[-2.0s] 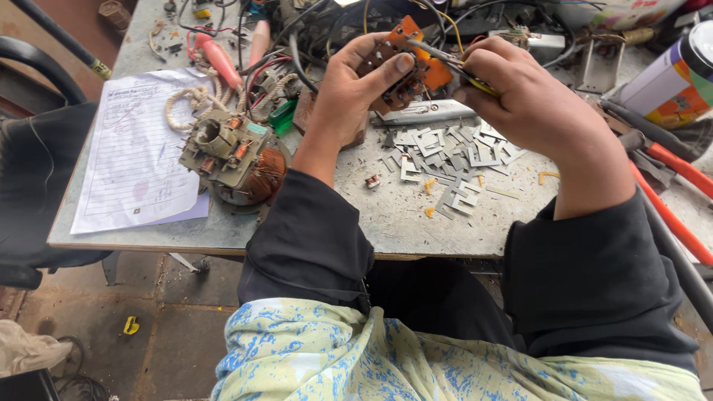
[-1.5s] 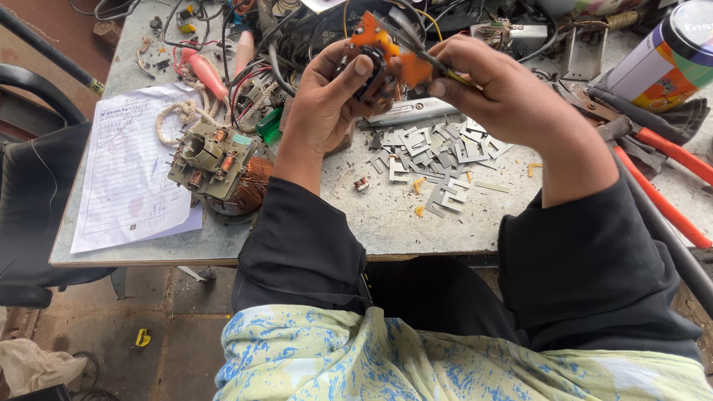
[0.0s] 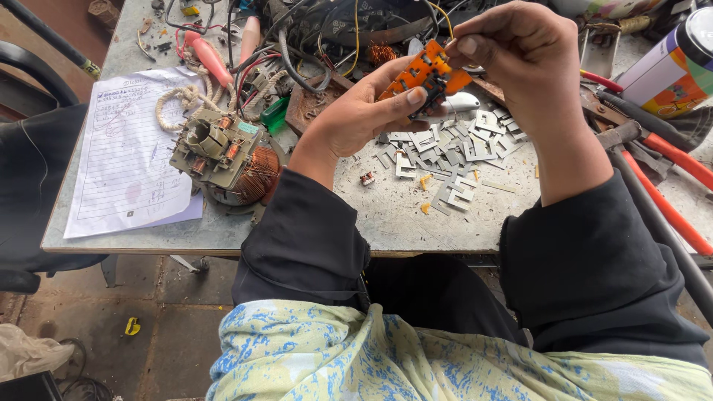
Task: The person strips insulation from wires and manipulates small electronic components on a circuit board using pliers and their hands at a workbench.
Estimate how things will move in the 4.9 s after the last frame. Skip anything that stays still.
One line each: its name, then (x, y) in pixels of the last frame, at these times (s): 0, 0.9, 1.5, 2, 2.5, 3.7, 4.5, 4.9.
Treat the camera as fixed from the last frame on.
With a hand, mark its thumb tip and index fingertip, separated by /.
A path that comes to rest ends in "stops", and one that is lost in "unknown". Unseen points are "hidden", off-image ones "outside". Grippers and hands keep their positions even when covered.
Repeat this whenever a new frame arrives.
orange circuit board: (424, 78) (438, 72) (414, 72) (419, 63) (431, 51) (411, 60) (407, 54) (417, 46)
left hand: (418, 94)/(424, 56) (431, 100)/(441, 58) (433, 110)/(439, 52) (434, 95)/(438, 39) (428, 94)/(430, 40) (438, 92)/(432, 50) (430, 86)/(411, 12) (425, 70)/(418, 24)
right hand: (471, 41)/(469, 32) (496, 13)/(497, 20) (488, 46)/(484, 40) (454, 51)/(457, 46) (472, 32)/(463, 34) (433, 69)/(439, 64) (424, 61)/(431, 57) (432, 59)/(440, 57)

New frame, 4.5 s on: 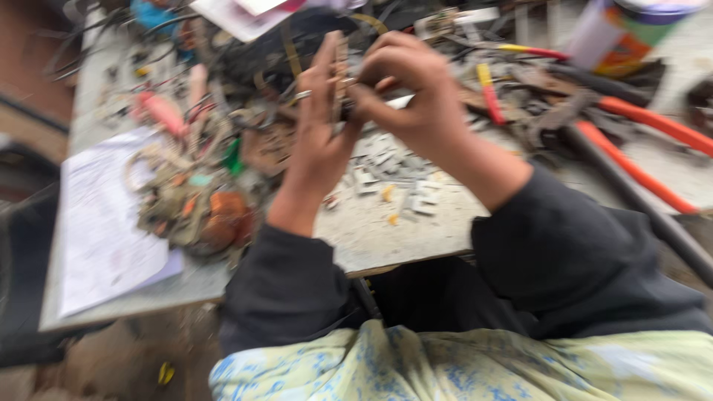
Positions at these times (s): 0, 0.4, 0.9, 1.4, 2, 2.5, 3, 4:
orange circuit board: (340, 85) (343, 78) (361, 92) (358, 92) (348, 88) (331, 95) (337, 95) (351, 81)
left hand: (371, 109)/(332, 46) (359, 96)/(340, 56) (373, 114)/(365, 71) (370, 116)/(363, 71) (361, 109)/(347, 72) (327, 109)/(332, 99) (353, 110)/(346, 81) (352, 103)/(348, 62)
right hand: (355, 89)/(360, 84) (359, 88)/(365, 85) (384, 71)/(393, 75) (375, 73)/(384, 71) (397, 70)/(396, 60) (403, 68)/(395, 51) (392, 69)/(391, 63) (376, 75)/(377, 68)

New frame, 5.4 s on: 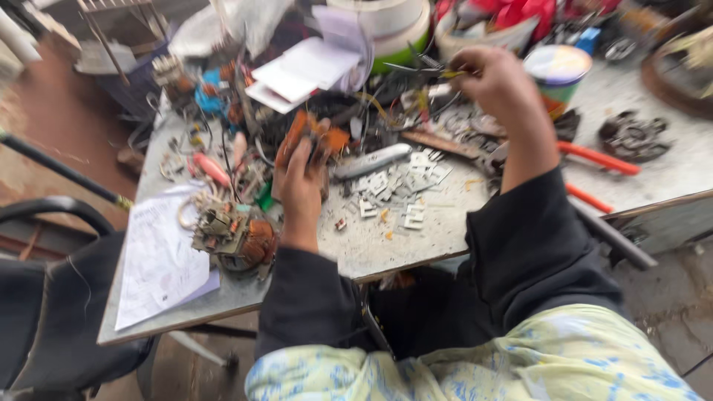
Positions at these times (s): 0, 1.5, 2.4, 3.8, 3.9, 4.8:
orange circuit board: (312, 138) outside outside outside outside outside
pliers with yellow and red handles: (443, 72) outside outside outside outside outside
left hand: (303, 141)/(306, 118) outside outside outside outside outside
right hand: (453, 83)/(453, 66) outside outside outside outside outside

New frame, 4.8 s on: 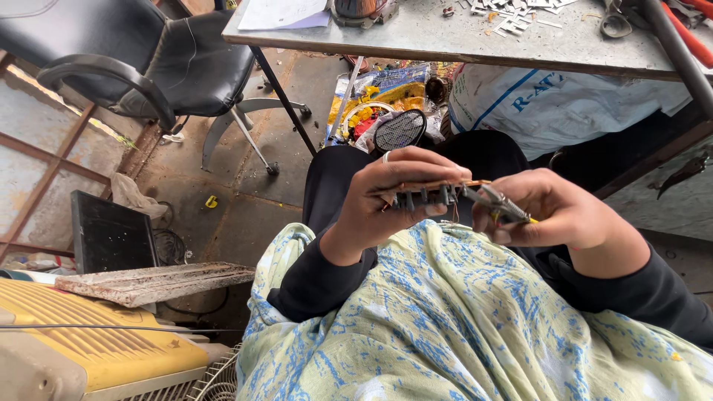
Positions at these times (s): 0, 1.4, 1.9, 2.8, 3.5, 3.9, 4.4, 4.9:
orange circuit board: (429, 194) (419, 163) (418, 155) (421, 157) (404, 142) (403, 140) (400, 141) (416, 153)
pliers with yellow and red handles: (507, 207) (482, 164) (484, 166) (479, 178) (470, 168) (466, 170) (485, 145) (465, 152)
left hand: (445, 210)/(451, 175) (432, 162)/(436, 127) (432, 165)/(437, 130) (424, 160)/(435, 125) (398, 141)/(414, 113) (398, 143)/(411, 114) (393, 146)/(407, 112) (412, 158)/(428, 127)
right hand: (502, 239)/(480, 226) (489, 163)/(483, 140) (482, 176)/(476, 150) (483, 188)/(460, 209) (470, 184)/(455, 179) (467, 189)/(456, 176) (495, 154)/(478, 154) (482, 160)/(454, 145)

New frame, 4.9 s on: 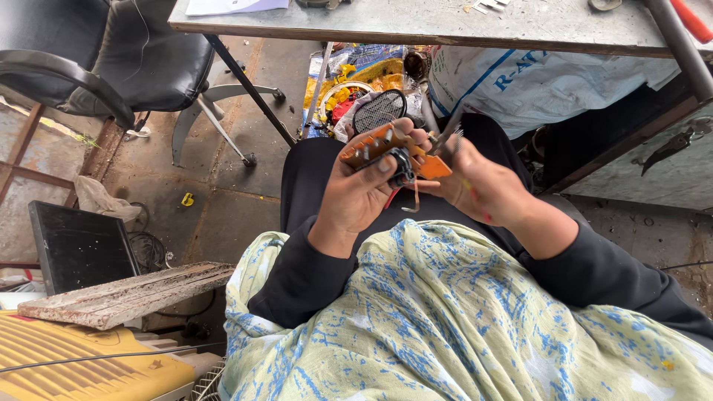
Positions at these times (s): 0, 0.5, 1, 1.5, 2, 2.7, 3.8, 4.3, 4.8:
pliers with yellow and red handles: (446, 147) (440, 146) (450, 162) (447, 158) (450, 156) stops
left hand: (388, 160)/(404, 124) (399, 164)/(404, 127) (405, 164)/(414, 131) (385, 158)/(392, 123) (389, 164)/(396, 129) (399, 167)/(404, 131) (409, 164)/(417, 132) (394, 160)/(405, 134) (400, 168)/(409, 140)
right hand: (463, 156)/(434, 140) (444, 176)/(428, 148) (429, 208)/(443, 165) (428, 208)/(429, 155) (424, 200)/(432, 165) (429, 206)/(430, 149) (434, 206)/(432, 151) (442, 176)/(452, 135) (438, 172)/(455, 127)

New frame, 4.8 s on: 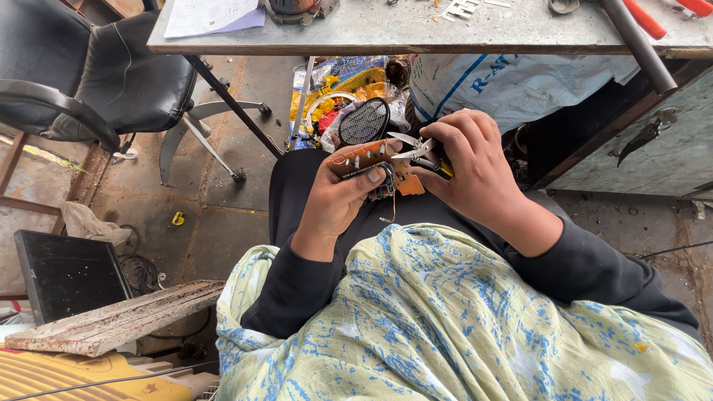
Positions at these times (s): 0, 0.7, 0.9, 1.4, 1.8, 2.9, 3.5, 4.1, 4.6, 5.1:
orange circuit board: (375, 166) (368, 174) (372, 174) (376, 174) (377, 164) (388, 140) outside outside outside outside
pliers with yellow and red handles: (429, 154) (440, 151) (433, 156) (435, 157) (432, 156) (441, 127) outside outside outside outside
left hand: (377, 171)/(385, 143) (365, 180)/(376, 144) (373, 183)/(378, 148) (382, 184)/(385, 149) (381, 174)/(384, 141) (392, 148)/(400, 117) outside outside outside outside
right hand: (416, 173)/(428, 129) (421, 196)/(426, 136) (414, 203)/(420, 142) (415, 206)/(422, 167) (419, 213)/(410, 151) (429, 190)/(419, 131) outside outside outside outside

